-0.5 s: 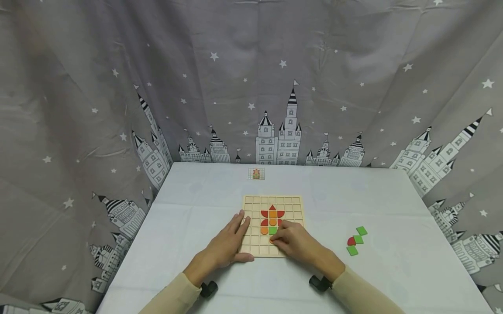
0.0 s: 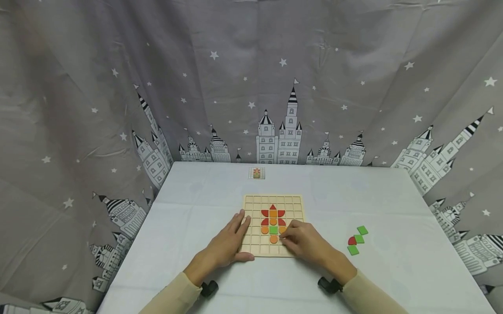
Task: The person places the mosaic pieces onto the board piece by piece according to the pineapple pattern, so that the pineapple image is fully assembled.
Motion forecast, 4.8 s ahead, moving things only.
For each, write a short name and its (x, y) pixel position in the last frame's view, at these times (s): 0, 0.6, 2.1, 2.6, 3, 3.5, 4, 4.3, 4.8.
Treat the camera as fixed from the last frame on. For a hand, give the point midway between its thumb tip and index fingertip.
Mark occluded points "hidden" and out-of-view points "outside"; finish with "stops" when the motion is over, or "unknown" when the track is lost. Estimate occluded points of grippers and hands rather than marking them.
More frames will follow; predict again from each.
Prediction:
green square mosaic piece: (353, 249) hidden (355, 251) (354, 250) (346, 246) (324, 239) (300, 240) (293, 242) (286, 241)
right hand: (271, 240) (309, 240) (339, 252) (340, 251) (333, 246) (313, 240) (289, 240) (282, 243) (275, 242)

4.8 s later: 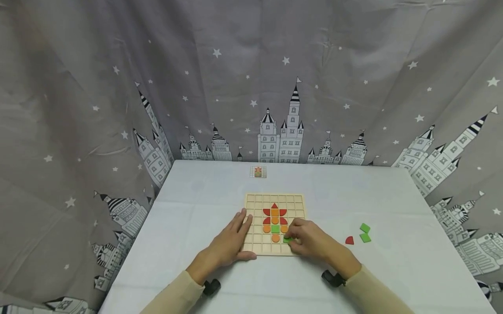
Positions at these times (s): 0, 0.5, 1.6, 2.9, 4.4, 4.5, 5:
green square mosaic piece: (365, 228) (365, 228) (365, 228) (365, 228) (352, 221) (348, 221) (326, 227)
right hand: (278, 241) (274, 241) (297, 233) (351, 227) (339, 223) (335, 222) (316, 226)

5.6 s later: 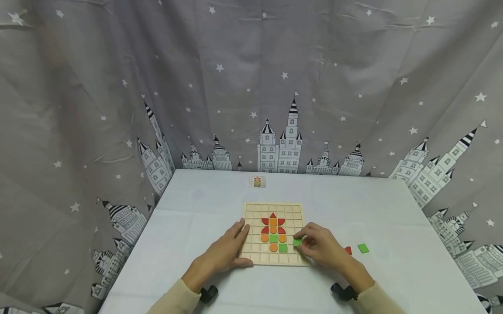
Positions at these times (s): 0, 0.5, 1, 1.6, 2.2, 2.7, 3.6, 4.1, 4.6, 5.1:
green square mosaic piece: (297, 242) (275, 246) (267, 249) stops
right hand: (287, 243) (265, 248) (257, 250) (253, 249) (257, 248) (285, 244) (342, 250) (345, 252) (346, 252) (340, 246)

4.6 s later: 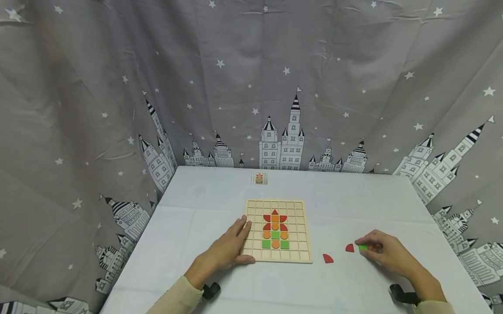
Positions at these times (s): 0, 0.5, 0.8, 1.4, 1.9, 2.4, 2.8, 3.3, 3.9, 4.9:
green square mosaic piece: (363, 248) (358, 242) (349, 242) (324, 246) (302, 250) (286, 254) (281, 254) (277, 254) stops
right hand: (347, 249) (342, 243) (333, 244) (310, 247) (290, 251) (276, 255) (271, 257) (268, 257) (265, 257) (283, 252)

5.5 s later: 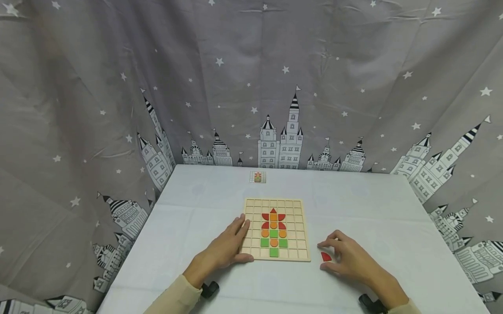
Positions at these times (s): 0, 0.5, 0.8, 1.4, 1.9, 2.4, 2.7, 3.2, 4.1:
red quarter-circle mosaic piece: (325, 256) (325, 256) (326, 256) (323, 251) (317, 250) (305, 251) (296, 252) (289, 252) (283, 253)
right hand: (308, 257) (313, 257) (312, 258) (309, 252) (303, 250) (295, 251) (286, 252) (277, 255) (272, 253)

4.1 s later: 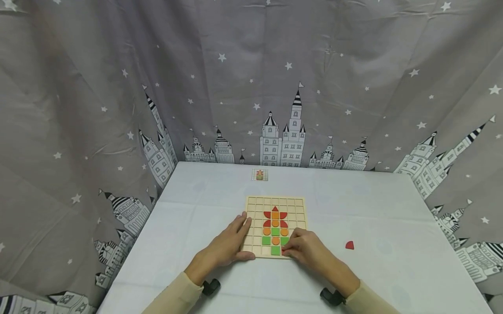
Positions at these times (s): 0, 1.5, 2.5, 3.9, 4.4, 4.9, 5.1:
red quarter-circle mosaic piece: (350, 245) (350, 245) (350, 245) (346, 240) (335, 237) (311, 238) (300, 240)
right hand: (273, 252) (303, 243) (335, 241) (331, 241) (320, 238) (299, 239) (289, 241)

